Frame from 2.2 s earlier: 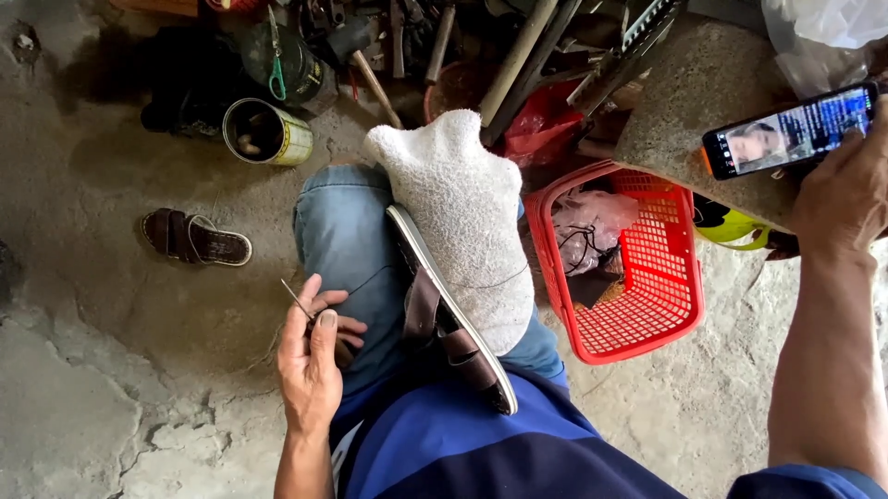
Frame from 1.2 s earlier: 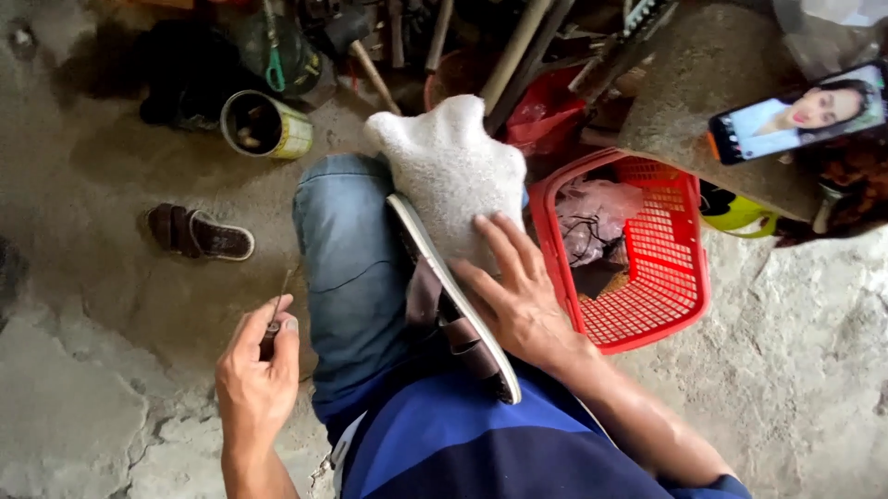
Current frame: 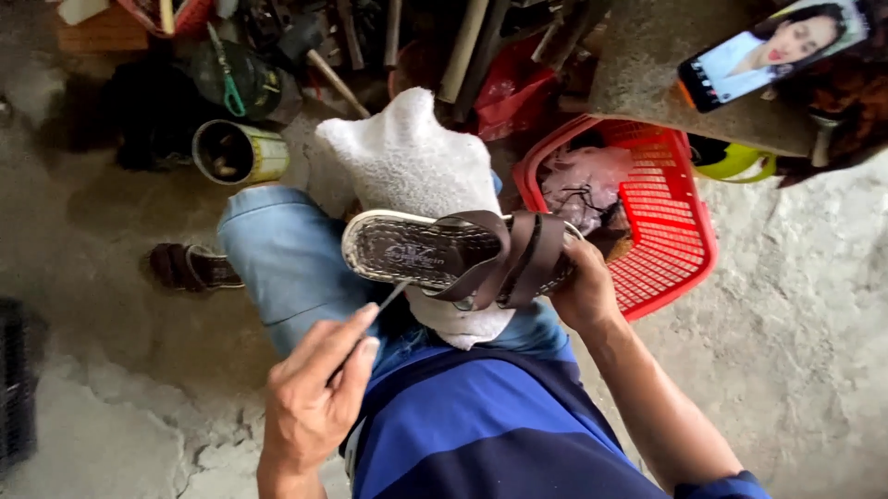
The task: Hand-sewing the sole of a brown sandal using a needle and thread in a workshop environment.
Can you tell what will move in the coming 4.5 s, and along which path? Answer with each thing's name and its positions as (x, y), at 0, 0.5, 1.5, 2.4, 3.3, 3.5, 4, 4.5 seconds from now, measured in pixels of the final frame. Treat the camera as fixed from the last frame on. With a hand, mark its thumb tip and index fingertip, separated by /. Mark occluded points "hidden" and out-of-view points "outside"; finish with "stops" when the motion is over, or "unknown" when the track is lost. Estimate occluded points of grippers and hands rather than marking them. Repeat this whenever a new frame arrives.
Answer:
brown leather sandal: (462, 258) (467, 261) (463, 269) (424, 287) (406, 289) (399, 292) (382, 328) (387, 325)
sewing awl: (375, 313) (429, 292) (438, 282) (352, 329) (344, 317) (347, 309) hidden hidden
left hand: (372, 345)/(372, 310) (415, 327)/(425, 290) (422, 325)/(433, 280) (351, 343)/(367, 326) (357, 317)/(368, 306) (373, 309)/(377, 305) (343, 327)/(342, 323) (343, 324)/(362, 289)
right hand: (568, 243)/(548, 237) (555, 242)/(522, 230) (550, 254)/(544, 253) (466, 365)/(452, 289) (429, 363)/(415, 289) (425, 368)/(410, 290) (489, 239)/(501, 220) (423, 306)/(417, 306)

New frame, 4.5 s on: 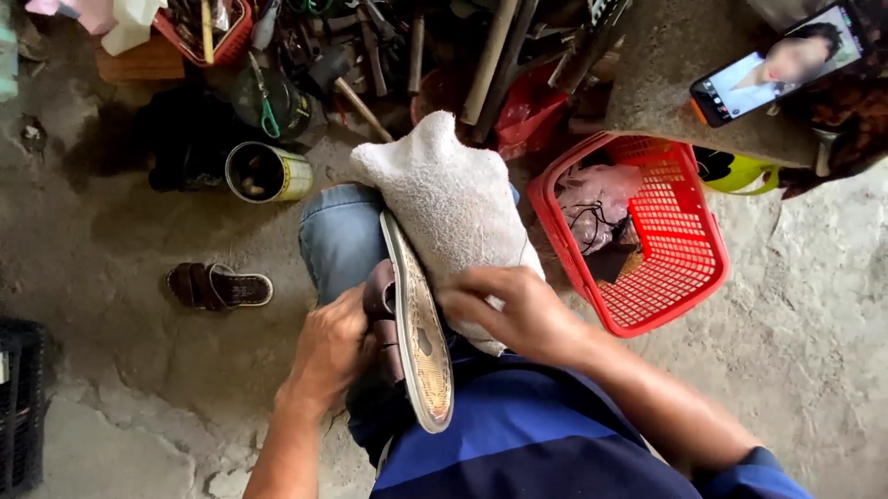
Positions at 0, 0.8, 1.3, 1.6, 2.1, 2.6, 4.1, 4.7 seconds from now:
brown leather sandal: (412, 324) (390, 319) (419, 314) (484, 272) (493, 259) (484, 258) (471, 256) (470, 255)
sewing awl: hidden (294, 344) (391, 332) (409, 304) (418, 291) (402, 306) (449, 286) (441, 287)
left hand: (366, 327)/(385, 292) (326, 336)/(289, 349) (420, 330)/(371, 317) (451, 331)/(404, 319) (425, 295)/(421, 307) (425, 298)/(424, 295) (485, 287)/(473, 241) (460, 284)/(442, 307)
right hand: (451, 302)/(445, 302) (463, 302)/(451, 280) (469, 469)/(450, 344) (534, 288)/(511, 249) (577, 245)/(560, 246) (627, 243)/(663, 204) (482, 254)/(481, 246) (487, 274)/(487, 207)

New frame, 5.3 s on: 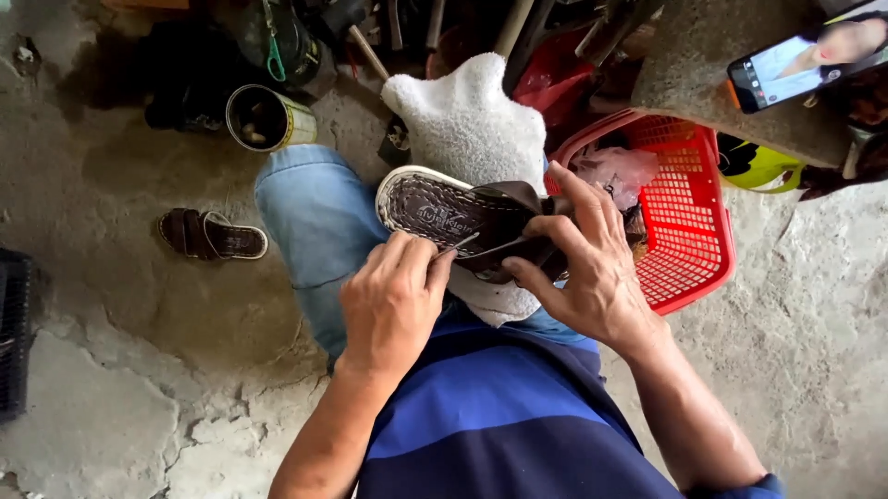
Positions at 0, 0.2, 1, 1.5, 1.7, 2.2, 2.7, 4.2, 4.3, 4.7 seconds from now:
brown leather sandal: (486, 226) (488, 226) (494, 234) (496, 230) (496, 230) (499, 230) (518, 233) (405, 297) stops
sewing awl: (455, 248) (458, 249) (459, 258) (455, 258) (454, 263) (468, 261) (431, 277) (334, 322) (343, 324) (375, 329)
left hand: (442, 252)/(428, 263) (444, 243)/(426, 268) (455, 240)/(455, 236) (447, 240)/(453, 222) (445, 252)/(450, 225) (465, 236)/(469, 219) (422, 300)/(420, 315) (358, 307)/(374, 299) (371, 309)/(385, 303) (392, 325)/(401, 300)
right hand: (510, 264)/(531, 227) (524, 244)/(531, 220) (581, 240)/(572, 249) (589, 241)/(576, 253) (586, 242)/(576, 251) (587, 244)/(576, 255) (590, 267)/(585, 263) (573, 261)/(555, 270) (581, 285)/(577, 315) (451, 425)/(459, 280)

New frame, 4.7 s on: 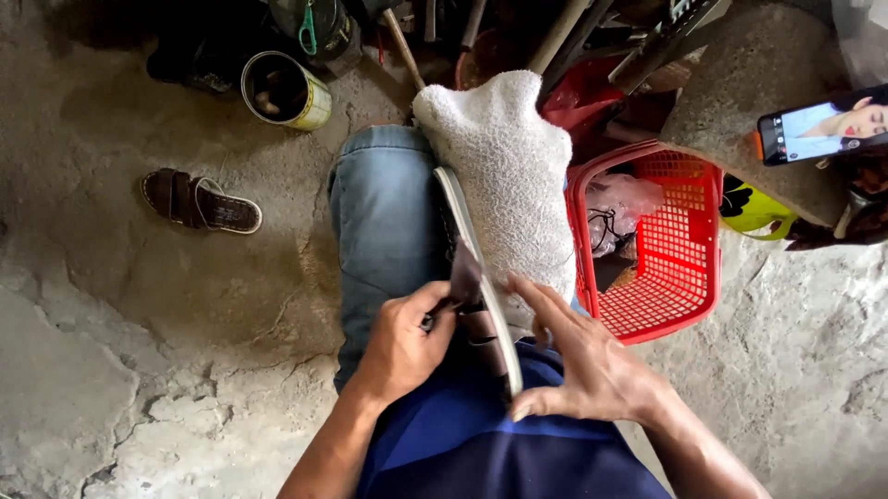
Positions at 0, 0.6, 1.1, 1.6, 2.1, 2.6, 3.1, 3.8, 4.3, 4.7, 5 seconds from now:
brown leather sandal: (477, 288) (494, 281) (531, 267) (532, 271) (532, 274) (540, 276) (543, 275) (549, 273) (548, 272) (570, 270) (536, 272)
sewing awl: (431, 317) (467, 317) (459, 274) (531, 302) (507, 243) (551, 290) (586, 329) (537, 264) (541, 265) hidden hidden
left hand: (448, 315)/(462, 291) (471, 299)/(475, 285) (449, 275)/(463, 270) (504, 340)/(527, 300) (479, 285)/(500, 243) (511, 330)/(548, 286) (551, 363)/(574, 327) (503, 305)/(529, 260) (507, 304)/(535, 261) (494, 300)/(528, 262) (480, 298)/(510, 263)
right hand: (509, 419)/(517, 277) (535, 400)/(565, 394) (630, 293)/(604, 284) (625, 312)/(586, 292) (627, 309)/(595, 294) (633, 312)/(597, 289) (639, 302)/(603, 279) (645, 293)/(611, 273) (646, 295)/(610, 274) (619, 329)/(600, 281) (556, 337)/(575, 271)

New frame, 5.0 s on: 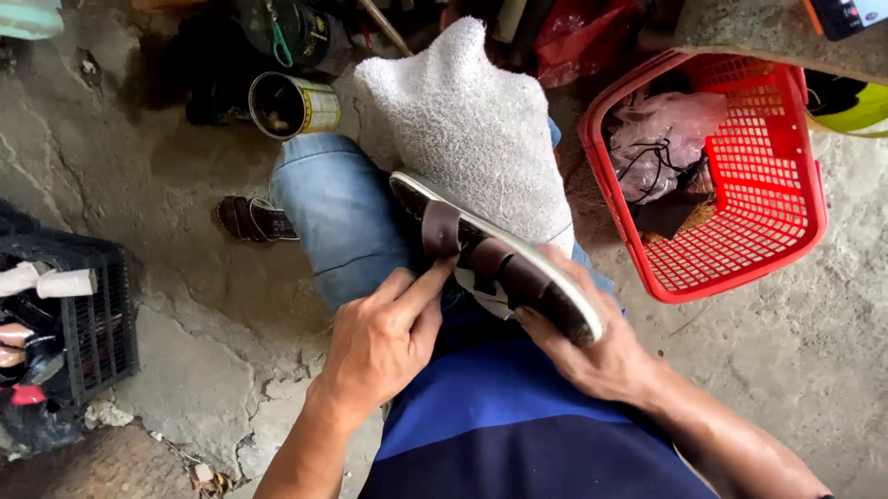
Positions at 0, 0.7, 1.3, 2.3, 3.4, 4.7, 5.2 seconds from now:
brown leather sandal: (493, 258) (425, 265) (418, 254) (397, 283) (413, 281) stops
left hand: (429, 297)/(452, 257) (392, 279)/(408, 264) (395, 278)/(408, 266) (377, 264)/(374, 271) (388, 274)/(400, 269) (392, 260)/(409, 258) (391, 274)/(386, 290)
right hand: (527, 325)/(536, 250) (463, 336)/(437, 267) (453, 329)/(430, 253) (413, 255)/(409, 245) (443, 255)/(420, 226) (457, 245)/(410, 190) (450, 254)/(414, 204)

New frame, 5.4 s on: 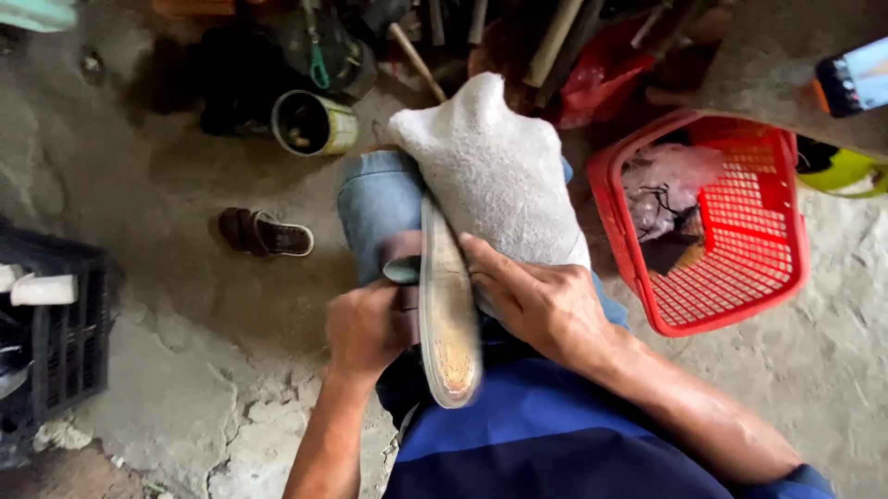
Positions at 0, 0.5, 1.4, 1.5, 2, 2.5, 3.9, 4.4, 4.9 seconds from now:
brown leather sandal: (441, 299) (422, 315) (451, 295) (453, 292) (467, 289) (467, 290) (465, 301) (473, 295) (487, 285)
sewing awl: hidden (372, 323) (424, 316) (424, 315) (436, 305) (413, 341) (457, 317) (464, 299) (452, 298)
left hand: (401, 307)/(395, 318) (379, 327)/(372, 320) (425, 320)/(433, 320) (427, 320)/(434, 320) (428, 326)/(429, 315) (430, 340)/(430, 335) (440, 320)/(440, 296) (449, 295)/(449, 272) (471, 302)/(468, 293)
right hand: (486, 282)/(467, 239) (477, 306)/(446, 268) (483, 319)/(475, 312) (476, 313)/(476, 307) (498, 318)/(471, 255) (492, 319)/(478, 268) (495, 370)/(481, 311) (521, 361)/(503, 301) (547, 336)/(516, 286)

